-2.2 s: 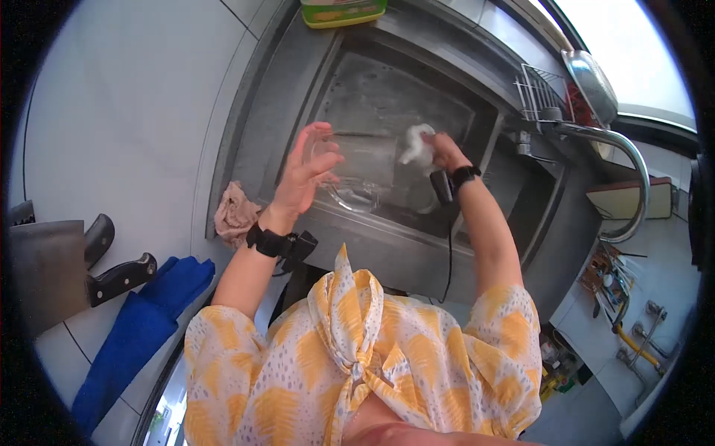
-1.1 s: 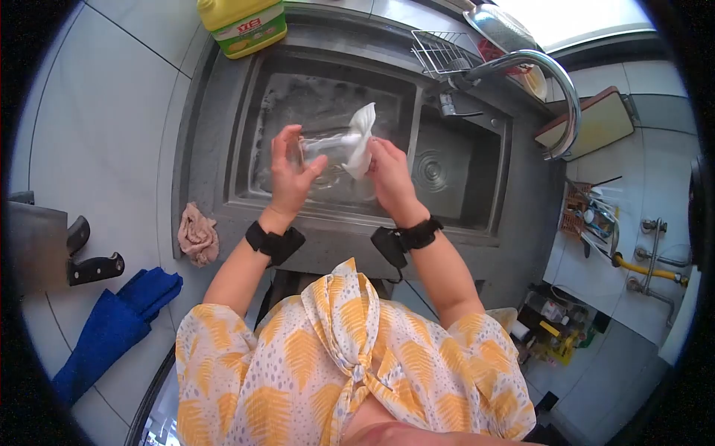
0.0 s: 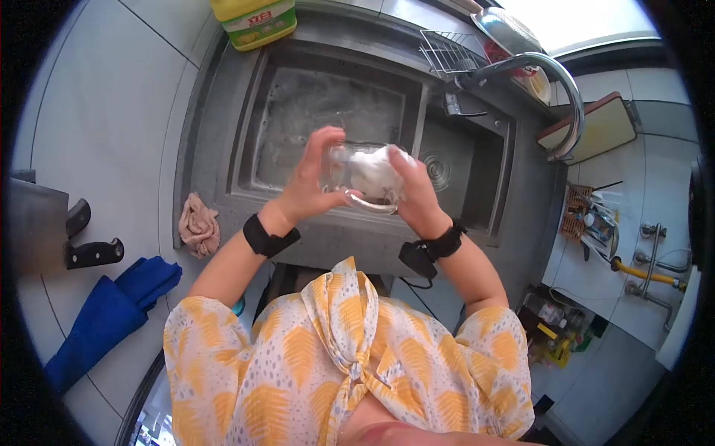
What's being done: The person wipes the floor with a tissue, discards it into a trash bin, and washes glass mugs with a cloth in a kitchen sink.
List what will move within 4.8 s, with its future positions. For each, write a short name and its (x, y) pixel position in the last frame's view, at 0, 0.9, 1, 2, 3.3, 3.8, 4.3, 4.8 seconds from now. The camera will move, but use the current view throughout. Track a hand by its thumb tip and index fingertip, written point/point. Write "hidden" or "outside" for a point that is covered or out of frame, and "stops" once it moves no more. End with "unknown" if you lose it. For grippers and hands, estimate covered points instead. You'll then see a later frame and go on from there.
clear glass mug with handle: (364, 173) (373, 207) (371, 202) (386, 200) (397, 202) (390, 190) (375, 202) (379, 181)
white cloth: (375, 169) (360, 202) (355, 196) (385, 196) (396, 202) (392, 191) (364, 199) (395, 180)
left hand: (356, 192)/(341, 126) (357, 233)/(353, 151) (357, 222)/(354, 150) (358, 207)/(373, 128) (376, 184)/(385, 148) (353, 135)/(372, 130) (350, 146)/(370, 152) (350, 183)/(347, 142)
right hand: (393, 148)/(375, 147) (391, 282)/(349, 209) (387, 279)/(347, 210) (430, 214)/(378, 175) (438, 183)/(393, 171) (425, 178)/(390, 165) (371, 253)/(363, 211) (401, 168)/(388, 168)

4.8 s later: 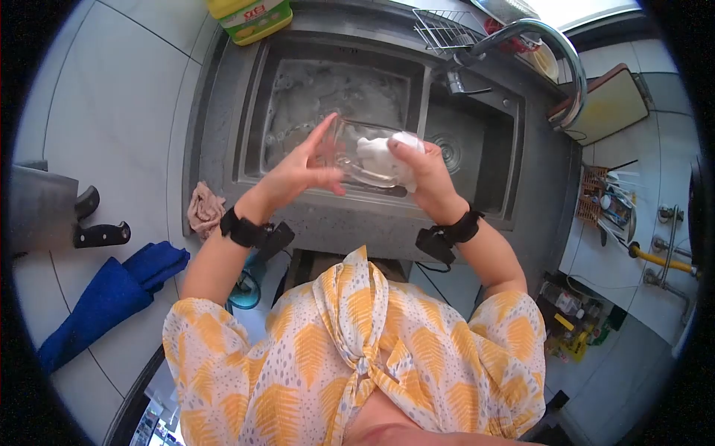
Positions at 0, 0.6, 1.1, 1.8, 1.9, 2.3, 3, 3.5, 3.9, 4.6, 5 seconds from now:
clear glass mug with handle: (372, 155) (361, 182) (356, 172) (363, 169) (363, 175) (361, 182) (349, 160) (311, 129) (342, 152) (343, 154) (332, 153)
white cloth: (388, 154) (357, 188) (344, 172) (344, 173) (346, 173) (339, 179) (360, 166) (393, 131) (360, 148) (364, 167) (361, 189)
left hand: (340, 157)/(340, 120) (332, 162)/(346, 123) (330, 140)/(352, 152) (329, 133)/(346, 120) (330, 134)/(349, 130) (340, 140)/(351, 150) (333, 136)/(330, 119) (277, 111)/(277, 99) (283, 120)/(310, 131) (308, 193)/(297, 132) (321, 176)/(306, 128)
right hand: (393, 141)/(381, 142) (369, 255)/(345, 167) (362, 204)/(349, 173) (359, 226)/(352, 187) (366, 226)/(355, 189) (367, 223)/(347, 188) (357, 161)/(344, 146) (379, 122)/(382, 128) (353, 139)/(351, 140) (363, 156)/(355, 154) (362, 167)/(355, 172)

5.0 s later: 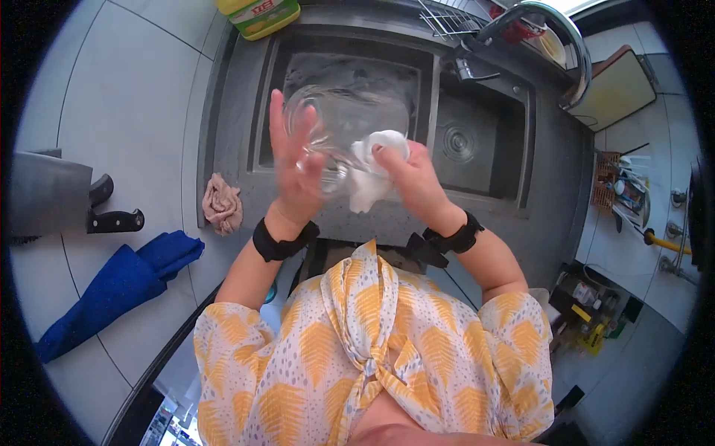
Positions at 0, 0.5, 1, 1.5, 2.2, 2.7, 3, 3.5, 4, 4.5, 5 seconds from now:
clear glass mug with handle: (344, 132) (355, 119) (413, 116) (358, 141) (362, 142) (365, 139) (365, 140) (362, 136) (357, 134) (363, 132) (374, 130)
white cloth: (374, 167) (403, 170) (441, 163) (356, 125) (368, 120) (368, 137) (374, 137) (368, 130) (358, 133) (377, 127) (380, 141)
left hand: (333, 153)/(317, 106) (286, 102)/(318, 72) (351, 101)/(367, 82) (333, 142)/(344, 137) (329, 129)/(335, 125) (343, 138)/(347, 126) (345, 135)/(341, 121) (354, 132)/(339, 105) (344, 123)/(329, 102) (340, 123)/(344, 111) (354, 133)/(345, 106)
right hand: (374, 145)/(367, 151) (408, 147)/(393, 151) (438, 152)/(428, 143) (349, 175)/(342, 143) (353, 135)/(369, 102) (381, 107)/(375, 101) (391, 102)/(365, 110) (380, 99)/(393, 87) (364, 115)/(387, 90) (404, 103)/(364, 106) (400, 126)/(392, 112)

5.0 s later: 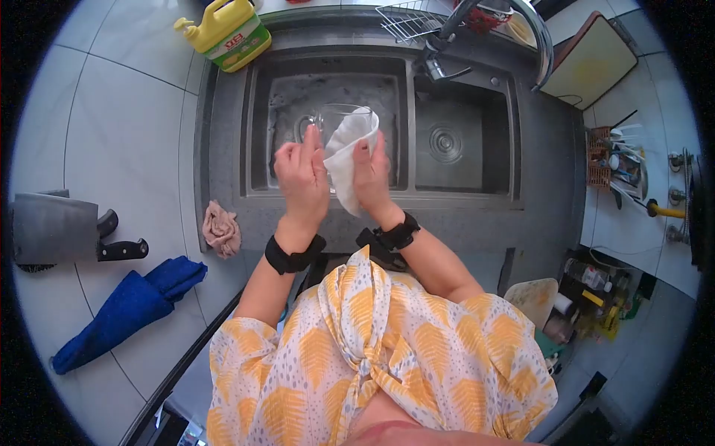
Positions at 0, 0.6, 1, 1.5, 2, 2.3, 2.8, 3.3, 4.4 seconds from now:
clear glass mug with handle: (341, 145) (331, 148) (346, 166) (343, 169) (327, 167) (319, 168) (298, 151) (312, 161) (313, 153)
white cloth: (349, 154) (340, 164) (356, 140) (352, 142) (345, 159) (323, 153) (316, 162) (342, 132) (336, 145)
left hand: (323, 151)/(312, 126) (326, 138)/(300, 109) (344, 160)/(313, 125) (334, 154)/(310, 130) (302, 141)/(319, 131) (308, 154)/(312, 138) (299, 145)/(289, 130) (290, 151)/(306, 142) (300, 153)/(302, 124)
right hand: (363, 138)/(359, 125) (337, 145)/(360, 116) (369, 108)/(343, 128) (359, 109)/(337, 122) (347, 147)/(354, 129) (321, 136)/(345, 95) (307, 177)/(333, 131) (351, 101)/(336, 103) (333, 135)/(325, 135)

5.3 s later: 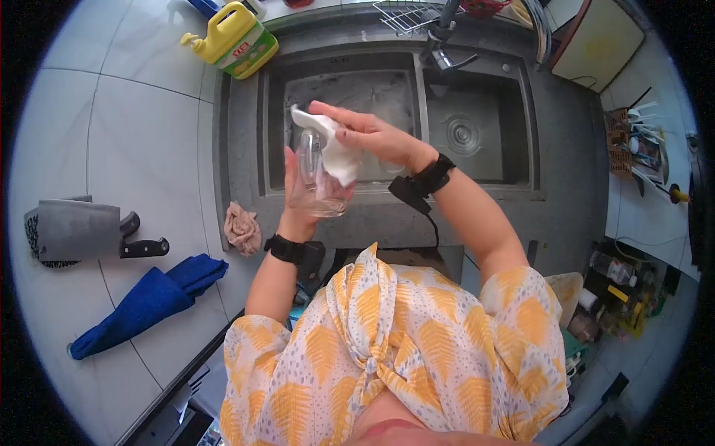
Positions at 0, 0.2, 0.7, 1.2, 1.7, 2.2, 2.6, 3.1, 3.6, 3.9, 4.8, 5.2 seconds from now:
clear glass mug with handle: (320, 175) (321, 178) (334, 179) (314, 146) (311, 147) (314, 152) (308, 154) (319, 161) (327, 158) (319, 150) (315, 149) (348, 172)
white cloth: (333, 145) (339, 154) (347, 137) (358, 128) (336, 144) (341, 145) (338, 165) (355, 143) (387, 120) (329, 203) (363, 152) (361, 106)
left hand: (285, 146)/(339, 142) (287, 147)/(335, 142) (305, 138)/(358, 152) (277, 137)/(319, 126) (278, 144)/(311, 132) (279, 144)/(311, 131) (274, 142)/(320, 135) (281, 154)/(321, 143) (286, 152)/(330, 146) (285, 144)/(334, 140) (275, 141)/(315, 133) (307, 142)/(355, 152)
right hand: (339, 129)/(319, 103) (327, 136)/(320, 139) (332, 122)/(328, 133) (378, 107)/(350, 102) (327, 150)/(323, 132) (333, 144)/(329, 133) (326, 167)/(327, 135) (355, 145)/(344, 129) (373, 123)/(378, 106) (332, 197)/(329, 166) (363, 145)/(362, 121) (362, 104)/(357, 114)

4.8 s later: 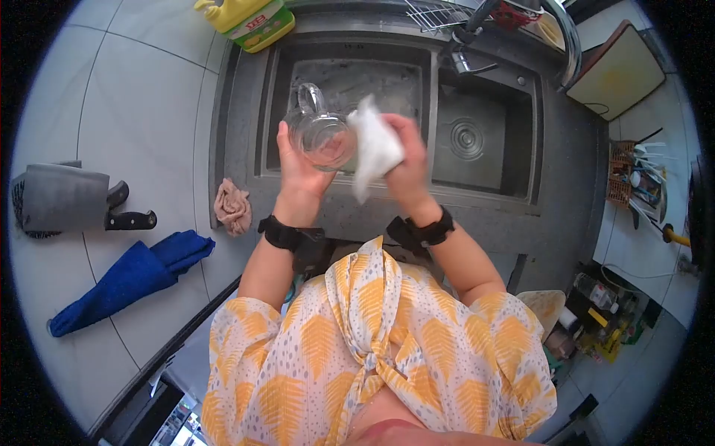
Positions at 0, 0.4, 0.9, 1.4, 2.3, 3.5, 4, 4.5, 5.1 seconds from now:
clear glass mug with handle: (322, 135) (354, 163) (356, 168) (363, 145) (334, 160) (331, 175) (336, 175) (324, 189) (337, 184)
white cloth: (374, 145) (377, 97) (375, 112) (413, 139) (386, 163) (361, 171) (340, 176) (309, 180) (343, 178)
left hand: (281, 121)/(323, 118) (316, 126)/(364, 143) (332, 127)/(380, 145) (345, 148)/(317, 121) (315, 186)/(320, 111) (287, 148)/(314, 133) (302, 159)/(320, 133) (293, 195)/(304, 142) (306, 180)/(321, 132)
right hand: (374, 138)/(377, 113) (379, 96)/(371, 105) (384, 115)/(366, 113) (405, 139)/(401, 119) (375, 171)/(374, 152) (374, 191)/(373, 169) (360, 195)/(322, 181) (363, 198)/(328, 172) (331, 234)/(308, 180)

